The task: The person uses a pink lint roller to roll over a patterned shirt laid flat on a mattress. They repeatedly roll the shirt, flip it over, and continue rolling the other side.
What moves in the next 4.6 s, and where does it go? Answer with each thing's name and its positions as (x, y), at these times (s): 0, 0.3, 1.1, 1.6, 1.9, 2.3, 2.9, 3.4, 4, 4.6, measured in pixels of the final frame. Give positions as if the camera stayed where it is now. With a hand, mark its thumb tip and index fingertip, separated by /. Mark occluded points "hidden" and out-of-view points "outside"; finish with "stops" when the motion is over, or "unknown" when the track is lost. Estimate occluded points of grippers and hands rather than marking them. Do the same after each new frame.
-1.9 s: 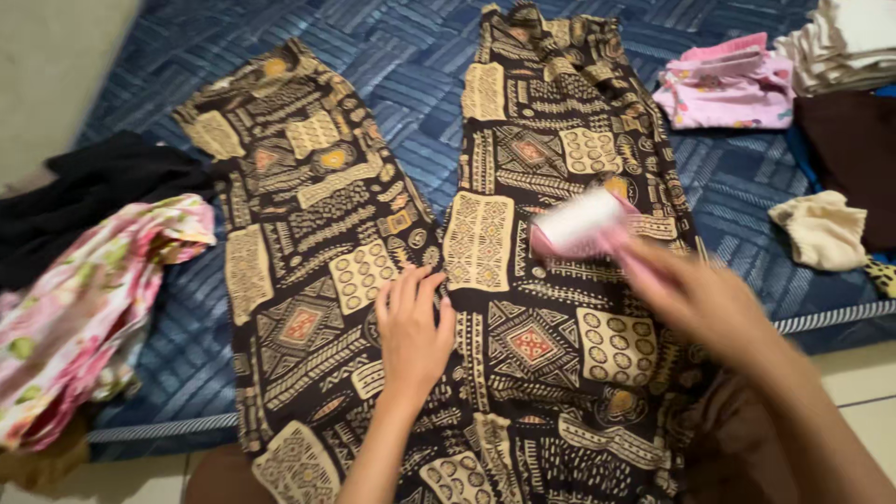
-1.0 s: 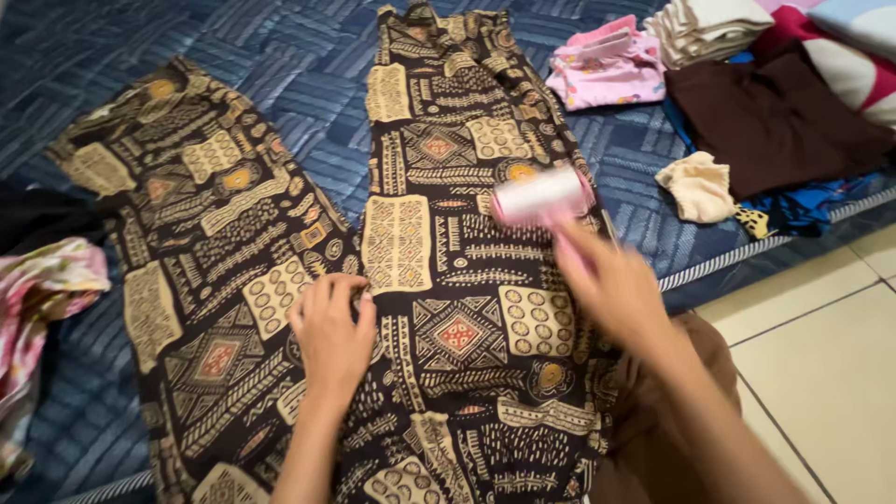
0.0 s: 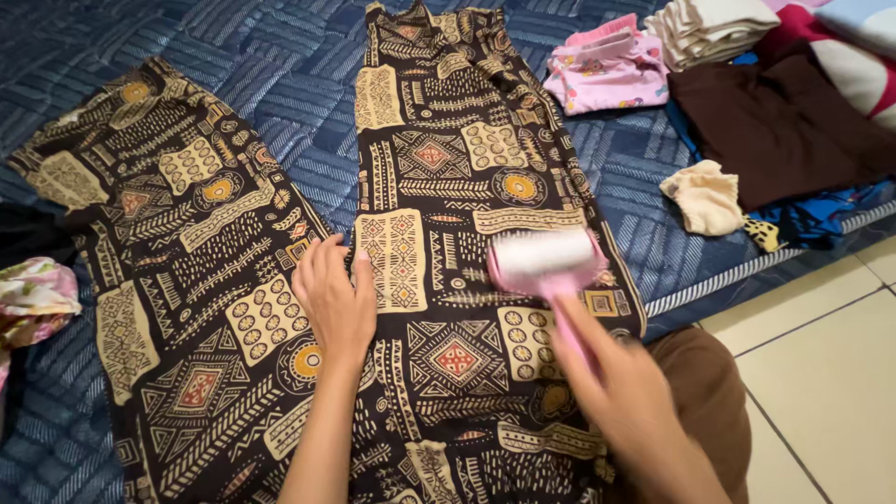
pink lint roller: (552, 270) (534, 245) (522, 278) (469, 213) (494, 291) (419, 163) (419, 223) (467, 311) (407, 174) (510, 198)
left hand: (362, 258)/(348, 252) (358, 256)/(347, 262) (346, 259)/(343, 256) (344, 284)/(326, 254) (341, 287)/(328, 257) (332, 300)/(324, 257) (341, 300)/(318, 241) (342, 289)/(339, 251) (357, 271)/(360, 262) (359, 270)/(366, 259)
right hand: (561, 342)/(565, 288) (545, 299)/(546, 257) (539, 343)/(538, 290) (477, 264)/(481, 227) (509, 354)/(507, 303) (415, 199)/(421, 165) (434, 268)/(433, 230) (487, 389)/(479, 328) (435, 207)/(424, 181) (522, 247)/(520, 212)

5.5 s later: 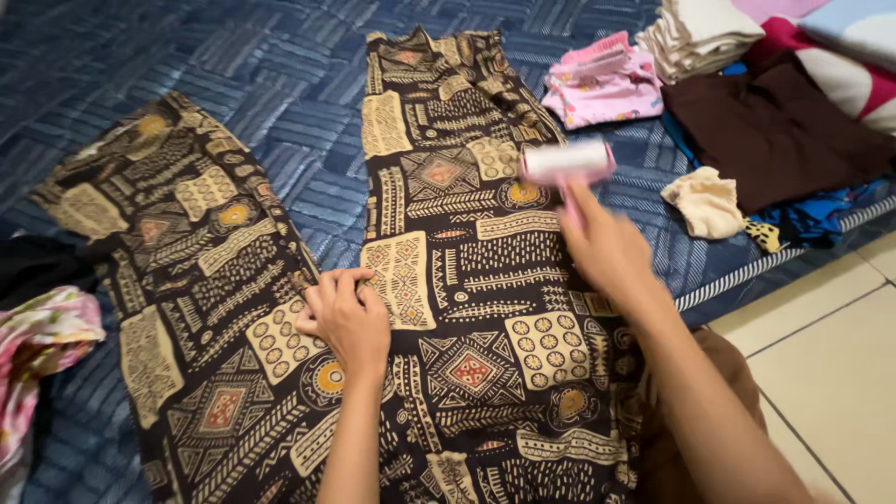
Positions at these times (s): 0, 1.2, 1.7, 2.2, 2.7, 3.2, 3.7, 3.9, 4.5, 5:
pink lint roller: (567, 168) (589, 172) (625, 218) (541, 135) (579, 288) (509, 122) (516, 233) (469, 129) (484, 262) (431, 195)
black and tan patterned garment: (396, 336) (378, 324) (385, 325) (393, 338) stops
left hand: (362, 287)/(369, 277) (346, 261)/(345, 262) (361, 293)/(345, 277) (402, 304)/(392, 285) (396, 299)/(390, 288) (387, 291)/(384, 288) (377, 291)/(378, 280) (378, 292)/(378, 286) stops
right hand: (567, 218)/(573, 182) (580, 227)/(604, 172) (630, 284)/(644, 224) (543, 176)/(553, 149) (580, 351)/(596, 282) (495, 164)/(512, 136) (527, 294)/(533, 236) (465, 176)/(479, 150) (497, 322)/(502, 259) (435, 256)/(444, 213)

